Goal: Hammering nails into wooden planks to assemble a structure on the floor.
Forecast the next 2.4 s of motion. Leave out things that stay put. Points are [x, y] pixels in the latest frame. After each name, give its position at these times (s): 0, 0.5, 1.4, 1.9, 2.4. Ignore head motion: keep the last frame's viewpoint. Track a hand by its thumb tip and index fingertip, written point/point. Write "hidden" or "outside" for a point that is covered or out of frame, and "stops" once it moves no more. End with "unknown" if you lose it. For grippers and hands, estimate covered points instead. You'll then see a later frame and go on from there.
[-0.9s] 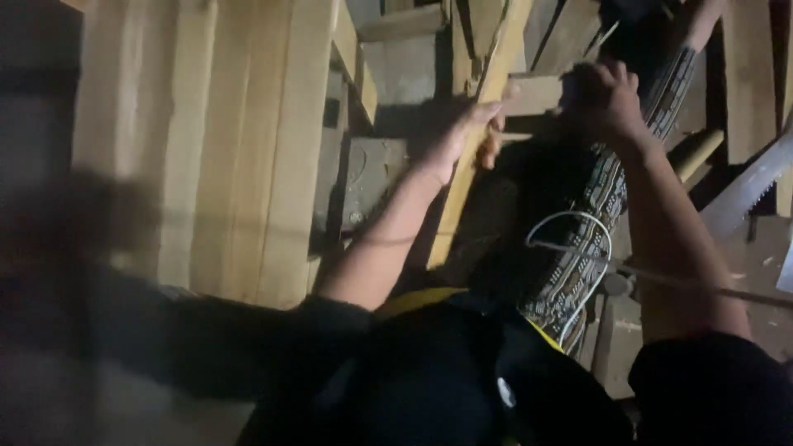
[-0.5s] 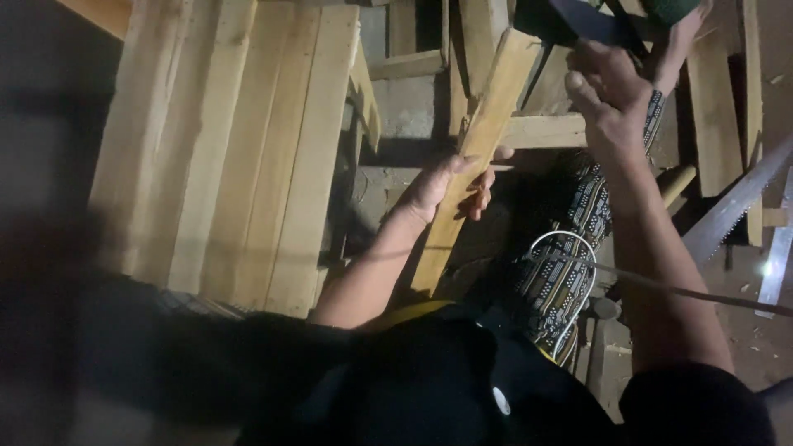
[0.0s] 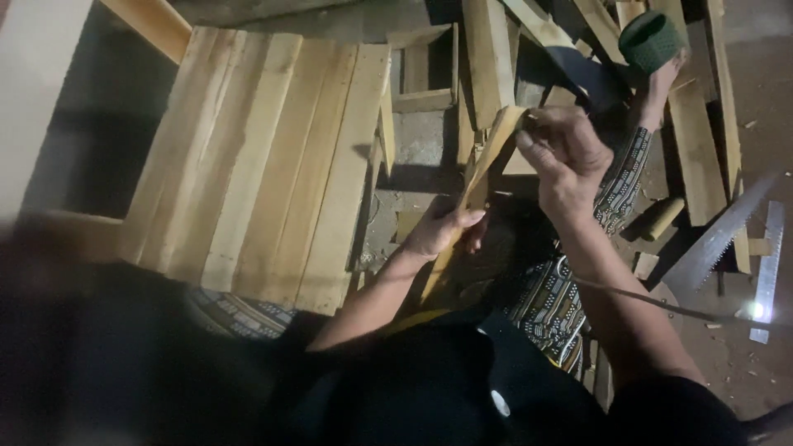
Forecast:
narrow yellowish wooden plank: [472, 192] [454, 137] [409, 123] [526, 87] [643, 142]
left hand: [480, 215]/[479, 232] [438, 93]/[472, 104] [350, 67]/[389, 36] [459, 149]/[462, 126] [216, 221]/[160, 182]
right hand: [517, 139]/[536, 122] [539, 149]/[526, 118] [510, 247]/[501, 223] [557, 244]/[544, 204] [622, 179]/[612, 177]

